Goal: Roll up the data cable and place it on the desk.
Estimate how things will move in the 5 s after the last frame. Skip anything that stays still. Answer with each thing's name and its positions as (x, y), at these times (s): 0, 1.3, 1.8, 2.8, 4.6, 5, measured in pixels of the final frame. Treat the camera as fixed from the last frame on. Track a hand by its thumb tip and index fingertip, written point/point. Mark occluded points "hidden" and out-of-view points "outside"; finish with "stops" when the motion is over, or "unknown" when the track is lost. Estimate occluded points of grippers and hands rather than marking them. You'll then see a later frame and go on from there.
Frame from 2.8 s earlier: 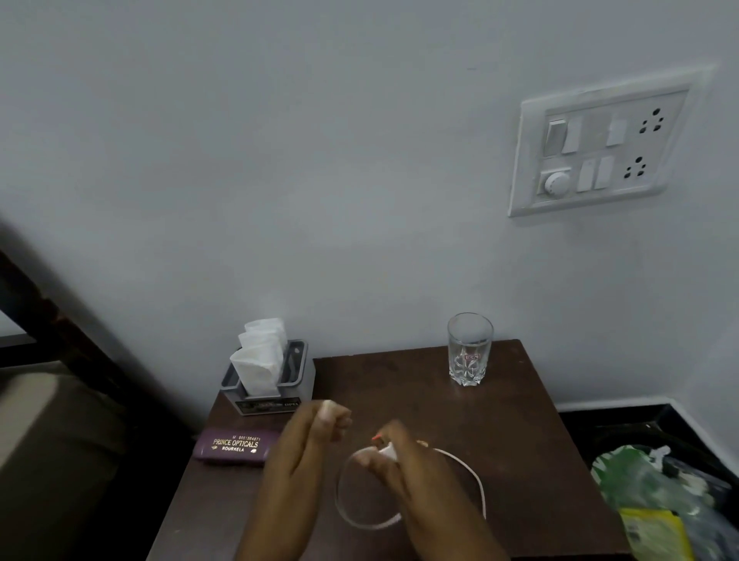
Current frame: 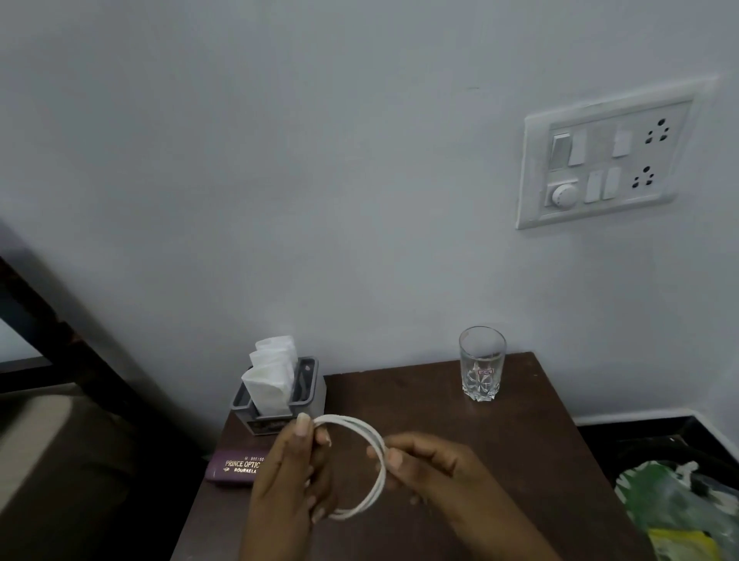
white USB data cable: (349, 465) (388, 453) (406, 458) (388, 519) (408, 427) (404, 450)
left hand: (302, 411)/(326, 436) (370, 394)/(375, 430) (369, 406)/(377, 434) (398, 436)/(367, 473) unknown
right hand: (385, 461)/(363, 461) (407, 413)/(388, 425) (464, 394)/(407, 397) (374, 486)/(398, 455) (433, 405)/(412, 418) (418, 417)/(410, 450)

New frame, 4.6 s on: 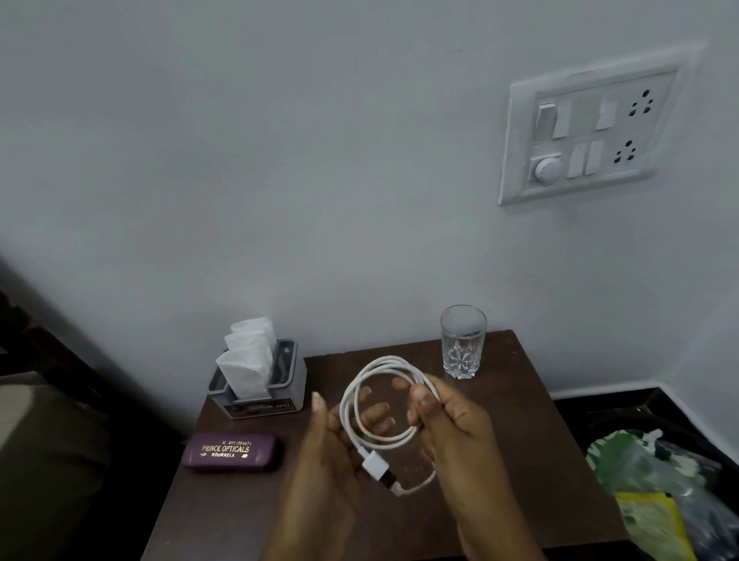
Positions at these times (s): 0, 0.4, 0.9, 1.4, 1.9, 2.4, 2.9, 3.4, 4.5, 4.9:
white USB data cable: (387, 405) (382, 428) (345, 391) (380, 447) (373, 436) (384, 456) (349, 439) (365, 424) (358, 439) (368, 428)
right hand: (412, 382)/(391, 396) (397, 394)/(389, 428) (353, 433)/(353, 392) (401, 414)/(385, 433) (392, 402)/(373, 393) (369, 412)/(360, 406) (426, 440)/(425, 428) (361, 462)/(372, 394) (421, 395)/(361, 434) unknown

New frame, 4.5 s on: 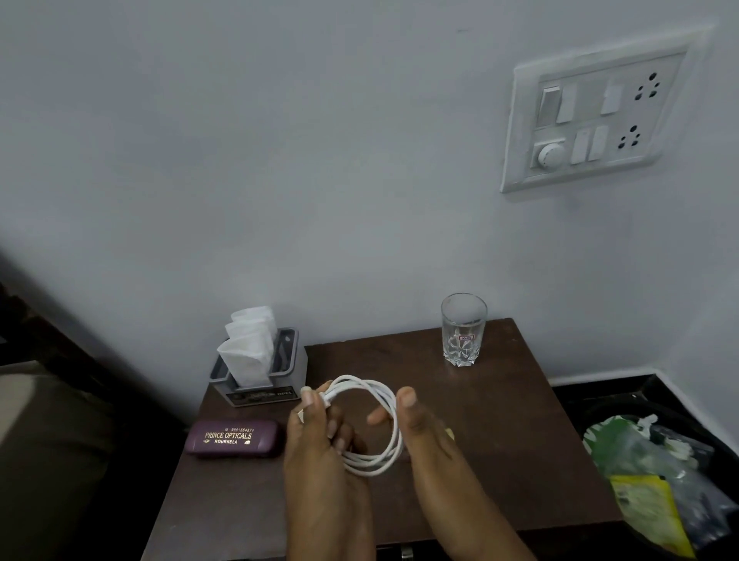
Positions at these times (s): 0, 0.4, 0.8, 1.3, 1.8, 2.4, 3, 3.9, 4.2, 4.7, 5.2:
white USB data cable: (361, 425) (370, 413) (398, 415) (380, 442) (368, 428) (365, 424) (365, 424) (365, 424) (365, 424) (398, 432) (406, 435)
clear drinking glass: (463, 330) (463, 330) (463, 330) (463, 330) (463, 330) (463, 330) (461, 326) (391, 333) stops
left hand: (305, 383)/(330, 394) (313, 374)/(335, 397) (357, 411)/(374, 395) (359, 454)/(358, 439) (347, 439)/(348, 431) (338, 408)/(341, 395) (470, 357)/(451, 329) (401, 369)/(382, 339) (338, 422)/(336, 412) (380, 447)/(379, 426) (233, 434)/(229, 424)

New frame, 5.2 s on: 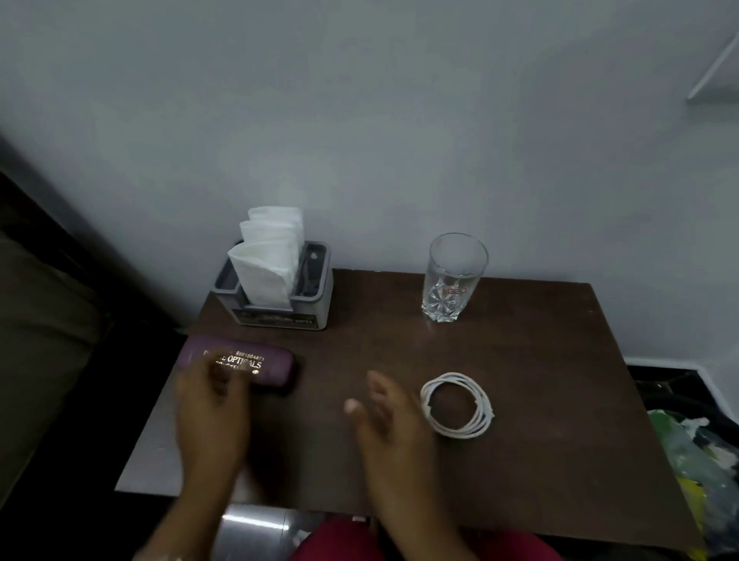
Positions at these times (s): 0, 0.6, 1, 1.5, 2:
purple spectacle case: (236, 362) (286, 401) (296, 409) stops
grey tissue holder with tissues: (275, 280) (275, 280) (275, 280) (278, 282) (306, 291)
left hand: (243, 364)/(238, 351) (244, 399)/(228, 373) (211, 360)/(192, 340) (254, 338)/(252, 296) (273, 350)/(278, 313)
right hand: (342, 402)/(360, 368) (318, 415)/(338, 376) (351, 374)/(370, 345) (325, 331)/(325, 291) (350, 336)/(348, 299)

